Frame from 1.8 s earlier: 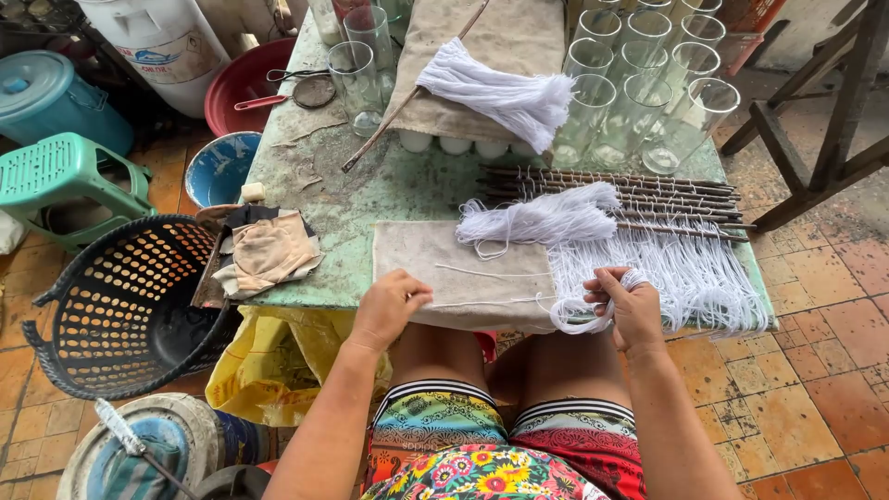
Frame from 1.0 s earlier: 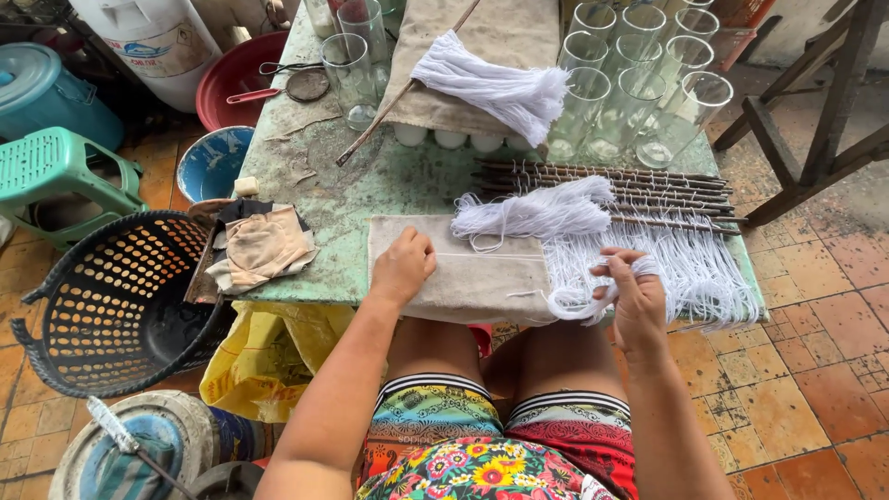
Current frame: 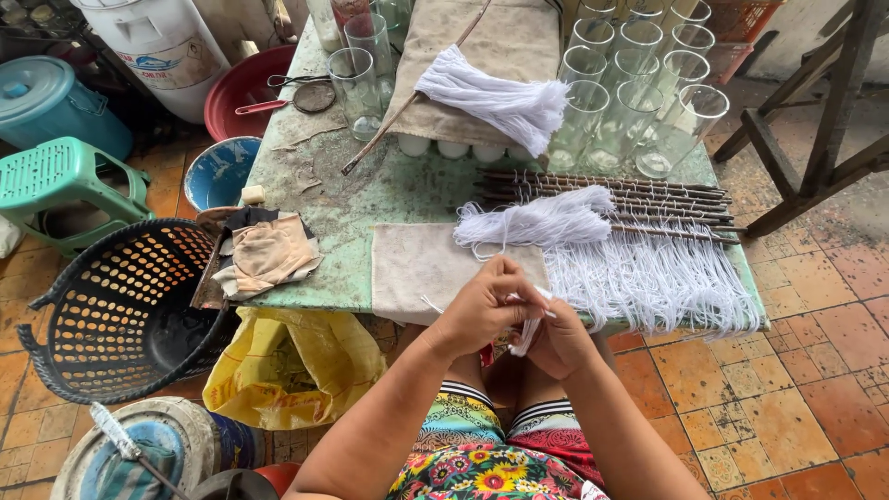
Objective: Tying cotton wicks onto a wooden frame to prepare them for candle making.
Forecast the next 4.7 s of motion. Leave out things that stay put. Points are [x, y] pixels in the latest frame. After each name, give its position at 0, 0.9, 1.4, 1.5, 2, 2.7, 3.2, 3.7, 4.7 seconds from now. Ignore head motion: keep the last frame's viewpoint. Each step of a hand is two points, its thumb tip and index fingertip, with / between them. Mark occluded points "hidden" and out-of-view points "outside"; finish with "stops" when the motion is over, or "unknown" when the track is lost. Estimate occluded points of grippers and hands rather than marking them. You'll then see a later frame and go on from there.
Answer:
bunch of knotted white wick loops: [529, 328] [583, 302] [571, 300] [572, 301] [524, 326] [537, 260] [531, 266] [528, 280] [598, 342]
white cotton wick strand: hidden hidden hidden hidden hidden [487, 256] [372, 215] [407, 271] [502, 279]
left hand: [539, 300]/[539, 297] [524, 282]/[523, 274] [525, 287]/[524, 283] [527, 290]/[524, 288] [531, 294]/[531, 287] [481, 249]/[475, 249] [262, 161]/[253, 172] [510, 281]/[513, 277] [458, 295]/[453, 296]
right hand: [529, 298]/[519, 302] [537, 292]/[553, 282] [532, 291]/[531, 288] [530, 292]/[531, 288] [535, 328]/[535, 318] [532, 237]/[517, 220] [537, 236]/[526, 229] [493, 289]/[491, 277] [608, 301]/[602, 299]

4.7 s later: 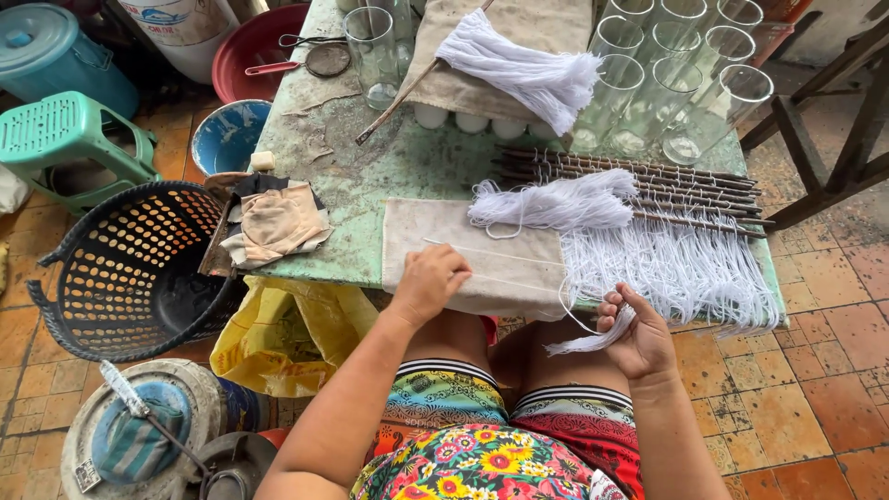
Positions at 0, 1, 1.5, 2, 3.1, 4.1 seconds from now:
bunch of knotted white wick loops: [611, 329] [642, 296] [595, 284] [585, 278] [576, 312] [567, 230]
white cotton wick strand: [517, 260] [518, 261] [550, 272] [539, 265] [562, 291] hidden
left hand: [471, 274]/[465, 275] [461, 240]/[452, 235] [547, 272]/[546, 268] [532, 263]/[531, 252] [555, 290]/[554, 279] outside
right hand: [625, 288]/[619, 286] [602, 281]/[599, 281] [559, 273]/[562, 261] [549, 269]/[545, 266] [575, 317]/[555, 305] [537, 225]/[542, 207]

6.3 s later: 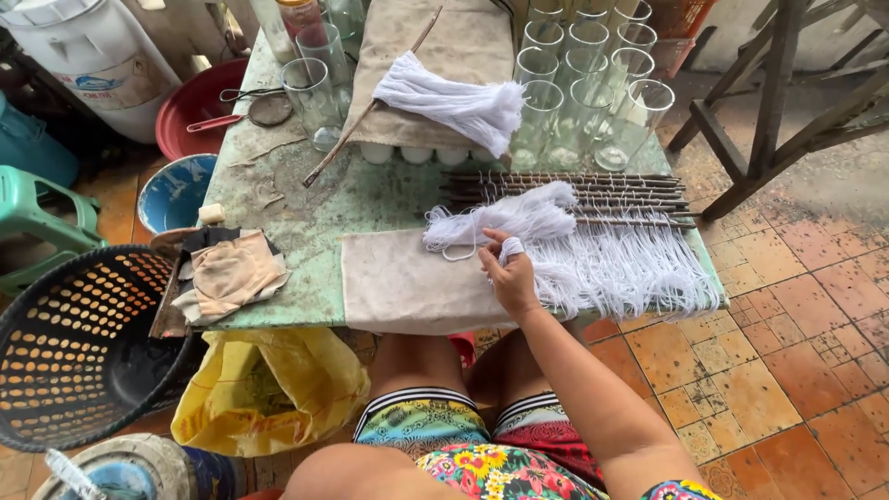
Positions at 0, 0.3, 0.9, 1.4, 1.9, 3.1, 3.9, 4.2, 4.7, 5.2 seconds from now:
bunch of knotted white wick loops: [511, 250] [514, 251] [522, 253] [503, 248] [507, 247] [497, 320] [577, 325] [580, 324] [597, 330] [611, 285]
white cotton wick strand: hidden hidden hidden [455, 254] [280, 235] [398, 321] [463, 292] [470, 291] [476, 299] [486, 278]
right hand: [481, 250]/[485, 228] [484, 250]/[488, 229] [491, 249]/[501, 225] [469, 264]/[498, 212] [473, 258]/[494, 214] [475, 328]/[469, 325] [567, 306]/[564, 309] [569, 302]/[566, 306] [612, 290]/[614, 276] [561, 285]/[574, 262]

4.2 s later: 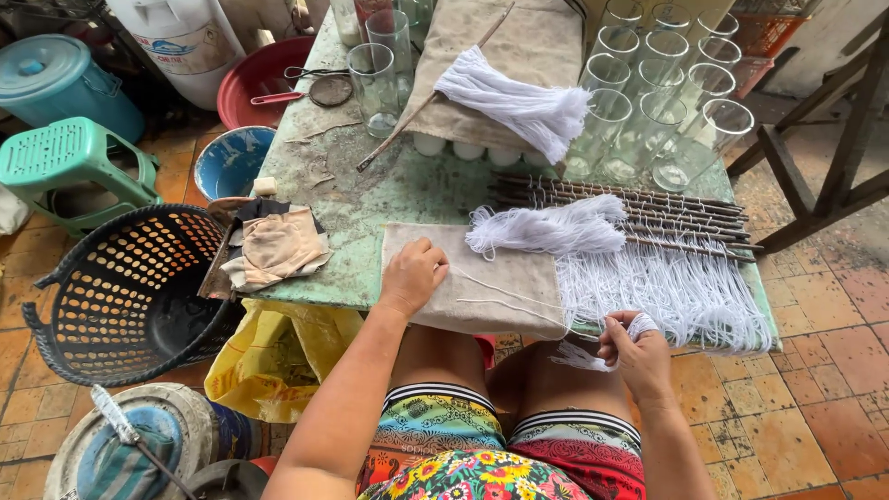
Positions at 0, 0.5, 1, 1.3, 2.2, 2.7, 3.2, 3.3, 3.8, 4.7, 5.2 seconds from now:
bunch of knotted white wick loops: [618, 342] [638, 350] [664, 307] [593, 338] [578, 326] [595, 328] [564, 329] [557, 332] [623, 321] [588, 263] [554, 325]
white cotton wick strand: [508, 293] [515, 301] [532, 282] [486, 293] [529, 310] [547, 322] [545, 312] [550, 314] hidden hidden hidden
white cotton wick strand: hidden hidden hidden hidden hidden hidden hidden hidden hidden [432, 230] [420, 307]
left hand: [449, 271]/[443, 269] [458, 299]/[452, 300] [479, 277]/[486, 266] [531, 316]/[543, 301] [516, 311]/[515, 301] [540, 324]/[536, 327] [535, 315]/[535, 311] [540, 314]/[540, 310] [544, 332]/[545, 336] [384, 214]/[393, 209] [527, 326]/[525, 322]
right hand: [609, 318]/[605, 322] [660, 312]/[663, 298] [610, 300]/[628, 278] [554, 315]/[577, 289] [538, 320]/[541, 319] [556, 316]/[561, 315] [573, 303]/[563, 315] [584, 304]/[573, 321] [706, 269]/[693, 220] [557, 253]/[568, 236] [524, 327]/[520, 330]

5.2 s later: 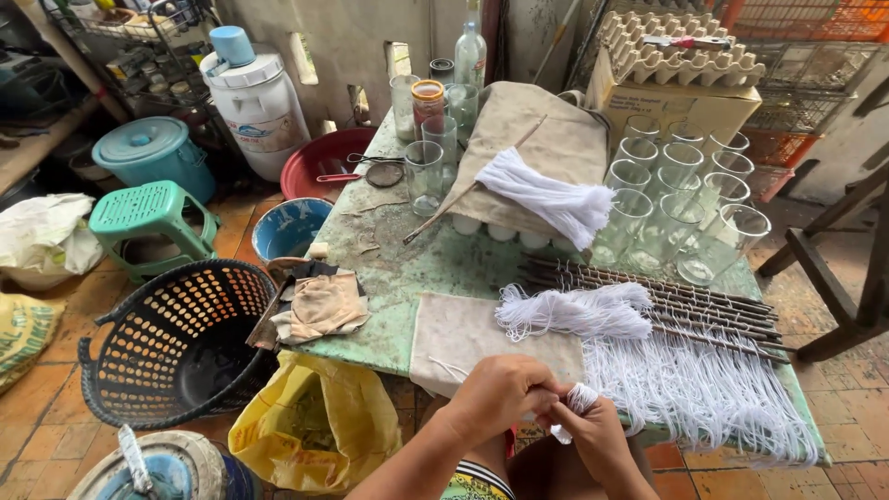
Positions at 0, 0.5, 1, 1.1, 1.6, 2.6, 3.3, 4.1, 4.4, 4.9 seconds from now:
bunch of knotted white wick loops: [578, 401] [594, 404] [596, 441] [595, 442] [597, 436] [565, 373] [526, 409] [565, 382] [554, 379] [567, 386]
white cotton wick strand: [450, 369] [553, 372] [522, 370] [519, 367] [524, 364] [451, 355] [446, 364] [526, 373] [528, 376] [520, 369]
left hand: [551, 397]/[550, 392] [527, 368]/[527, 378] [439, 335]/[441, 337] [458, 352]/[458, 353] [469, 341]/[465, 344] [514, 351]/[525, 341] [522, 381]/[524, 376] [515, 376]/[512, 372] [519, 379]/[513, 381] [515, 372]/[511, 379]
right hand: [549, 400]/[544, 403] [595, 372]/[586, 375] [636, 399]/[634, 396] [636, 398]/[634, 395] [626, 391]/[626, 391] [532, 368]/[529, 367] [534, 371]/[520, 380] [537, 375]/[534, 378] [537, 372]/[535, 369] [529, 376]/[530, 377]

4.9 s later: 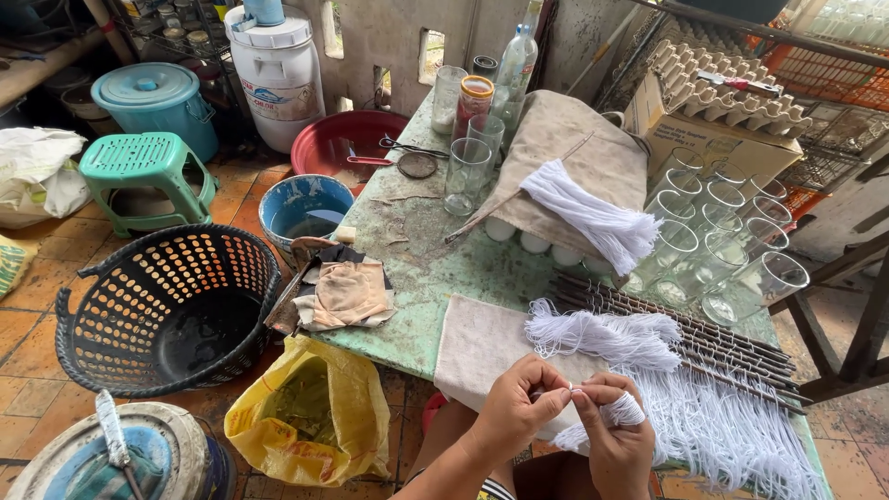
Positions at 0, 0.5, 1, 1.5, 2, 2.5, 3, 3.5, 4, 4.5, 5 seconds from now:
bunch of knotted white wick loops: [618, 412] [584, 419] [578, 409] [585, 429] [646, 434] [607, 362] [593, 362] [581, 361] [587, 361] [594, 364] [611, 415]
white cotton wick strand: [571, 389] [591, 399] hidden hidden hidden hidden hidden hidden hidden hidden hidden
white cotton wick strand: hidden hidden hidden hidden hidden hidden hidden hidden hidden [492, 326] [460, 343]
left hand: [569, 392]/[564, 398] [576, 397]/[575, 399] [565, 373]/[560, 395] [582, 400]/[579, 404] [593, 436]/[592, 438] [522, 322]/[525, 318] [541, 347]/[548, 347] [549, 353]/[546, 350] [553, 351]/[546, 350] [403, 259]/[403, 262] [576, 398]/[572, 396]
right hand: [578, 397]/[578, 398] [618, 400]/[611, 405] [554, 406]/[536, 386] [552, 444]/[556, 427] [764, 397]/[764, 369] [568, 356]/[577, 337] [561, 363]/[583, 327] [557, 369]/[580, 326] [561, 372]/[586, 324] [558, 366]/[586, 328] [566, 416]/[569, 377]

